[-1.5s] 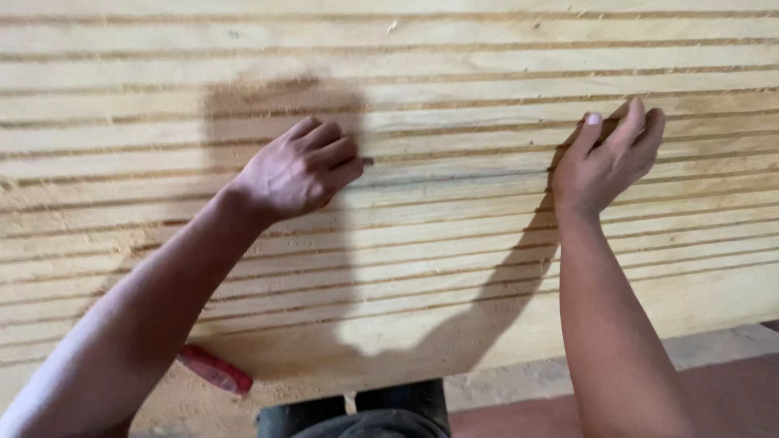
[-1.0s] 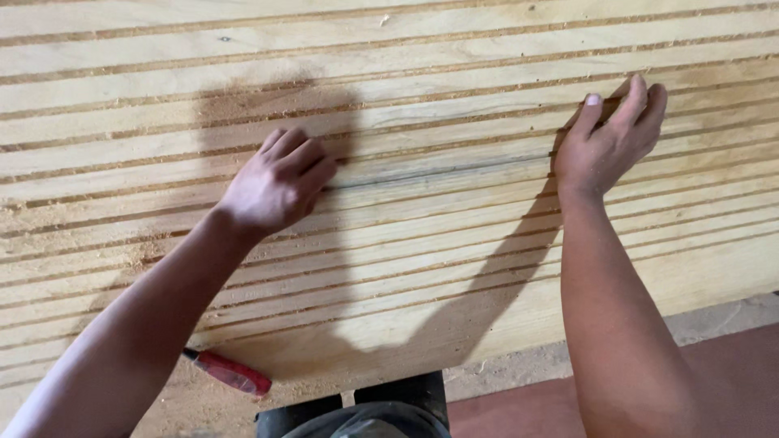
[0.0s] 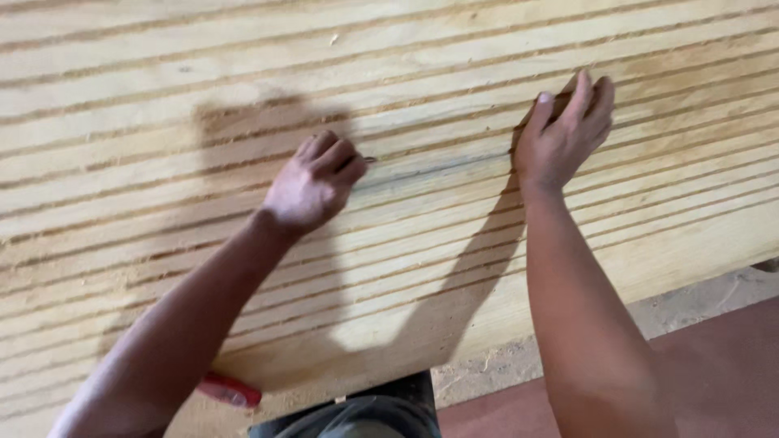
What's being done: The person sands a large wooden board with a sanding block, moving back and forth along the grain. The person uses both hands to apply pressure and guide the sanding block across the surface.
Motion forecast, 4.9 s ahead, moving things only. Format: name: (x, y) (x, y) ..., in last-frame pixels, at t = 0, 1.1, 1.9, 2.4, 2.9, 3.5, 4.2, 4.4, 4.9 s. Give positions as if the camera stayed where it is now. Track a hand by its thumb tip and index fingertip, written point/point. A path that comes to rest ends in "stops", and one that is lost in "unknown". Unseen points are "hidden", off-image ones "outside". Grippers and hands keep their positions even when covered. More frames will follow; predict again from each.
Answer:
small dark sanding strip: (366, 161) (413, 159) (388, 165) (406, 156) (406, 161) (450, 138) (380, 164) (404, 157) (421, 151)
left hand: (354, 176)/(360, 173) (396, 171)/(414, 169) (388, 170)/(394, 172) (401, 156)/(412, 157) (400, 168)/(412, 169) (437, 146)/(456, 143) (370, 161)/(376, 169) (400, 151)/(408, 160) (412, 151)/(431, 153)

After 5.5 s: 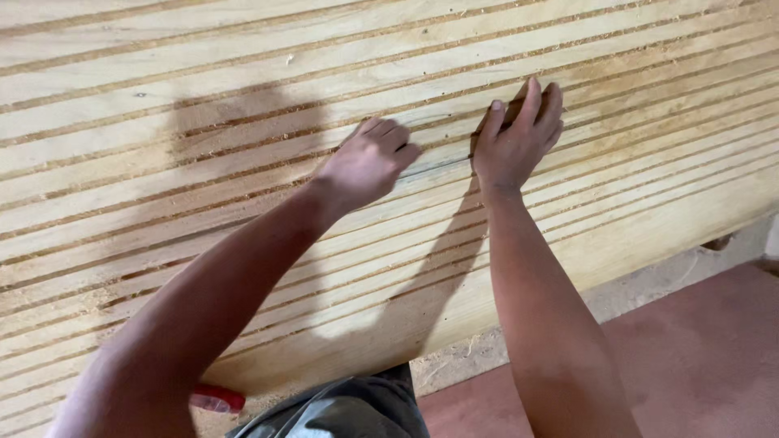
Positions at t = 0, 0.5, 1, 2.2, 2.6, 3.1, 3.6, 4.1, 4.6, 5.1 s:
small dark sanding strip: (402, 146) (392, 148) (405, 148) (368, 176) (396, 157) (433, 147) (426, 148) (376, 169) (407, 159) (388, 150)
left hand: (393, 151)/(415, 147) (388, 150)/(406, 150) (403, 150)/(422, 147) (353, 171)/(373, 155) (406, 163)/(412, 157) (425, 156)/(431, 153) (416, 164)/(429, 151) (372, 187)/(381, 173) (398, 175)/(408, 164) (380, 156)/(393, 157)
right hand: (502, 98)/(537, 73) (502, 101)/(536, 78) (507, 102)/(538, 78) (520, 96)/(551, 70) (517, 104)/(544, 78) (514, 105)/(542, 79) (507, 104)/(534, 80) (499, 106)/(527, 84) stops

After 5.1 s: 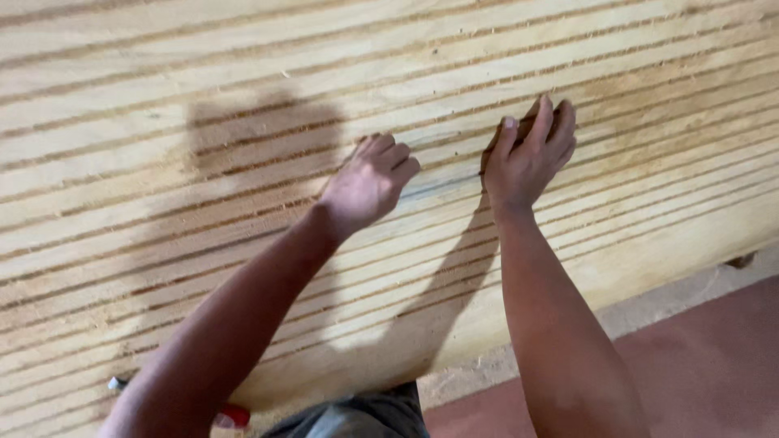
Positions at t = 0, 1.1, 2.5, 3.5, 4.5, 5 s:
small dark sanding strip: (402, 162) (380, 178) (373, 169) (413, 165) (423, 164) (402, 162)
left hand: (394, 167)/(407, 168) (373, 176)/(383, 177) (367, 183)/(377, 185) (406, 169)/(418, 171) (417, 172)/(433, 160) (393, 163)/(412, 166)

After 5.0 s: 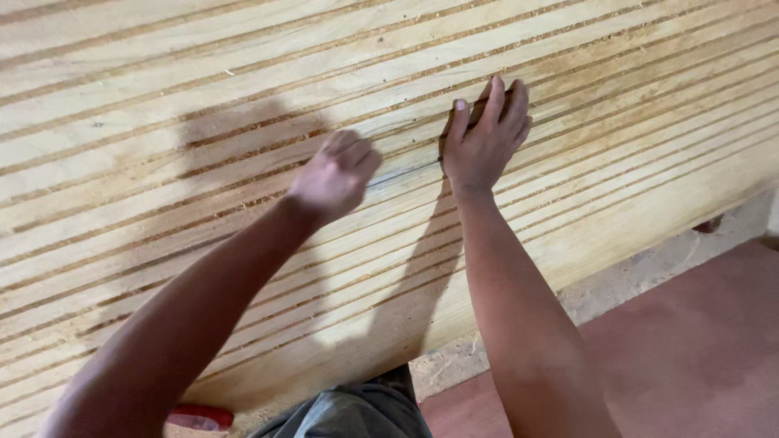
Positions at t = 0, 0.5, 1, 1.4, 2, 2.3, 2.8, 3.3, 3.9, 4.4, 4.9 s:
small dark sanding strip: (365, 157) (360, 158) (358, 181) (362, 179) (318, 186) (372, 177) (332, 188) (299, 204) (301, 210) (358, 171) (399, 159)
left hand: (356, 159)/(375, 160) (364, 166)/(371, 166) (249, 156)/(252, 174) (100, 237)/(51, 259) (104, 232)/(55, 256) (109, 235)/(59, 255) (113, 235)/(66, 254) (119, 233)/(71, 254) (120, 237)/(74, 257) (112, 242)/(71, 254) (108, 239)/(99, 253)
right hand: (461, 102)/(497, 79) (467, 112)/(492, 84) (387, 173)/(392, 144) (364, 176)/(361, 178) (320, 190)/(323, 189) (367, 175)/(370, 176) (330, 189)/(333, 190) (292, 203)/(296, 205) (288, 208)/(292, 210) (354, 170)/(356, 171) (393, 155)/(398, 155)

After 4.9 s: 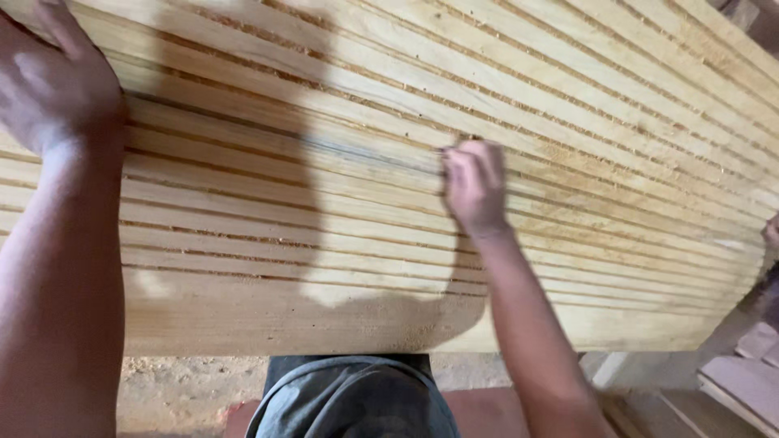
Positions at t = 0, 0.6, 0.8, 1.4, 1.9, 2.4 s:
small dark sanding strip: (447, 152) (463, 149) (409, 126) (446, 148) (469, 153) (455, 151)
left hand: (46, 3)/(6, 12) (48, 4)/(40, 35) (39, 2)/(36, 35) (47, 14)/(24, 37) (50, 12)/(47, 46) (70, 30)/(56, 52)
right hand: (443, 145)/(449, 148) (449, 146)/(458, 153) (421, 144)/(428, 148) (439, 144)/(443, 151) (453, 145)/(461, 154) (445, 144)/(454, 154)

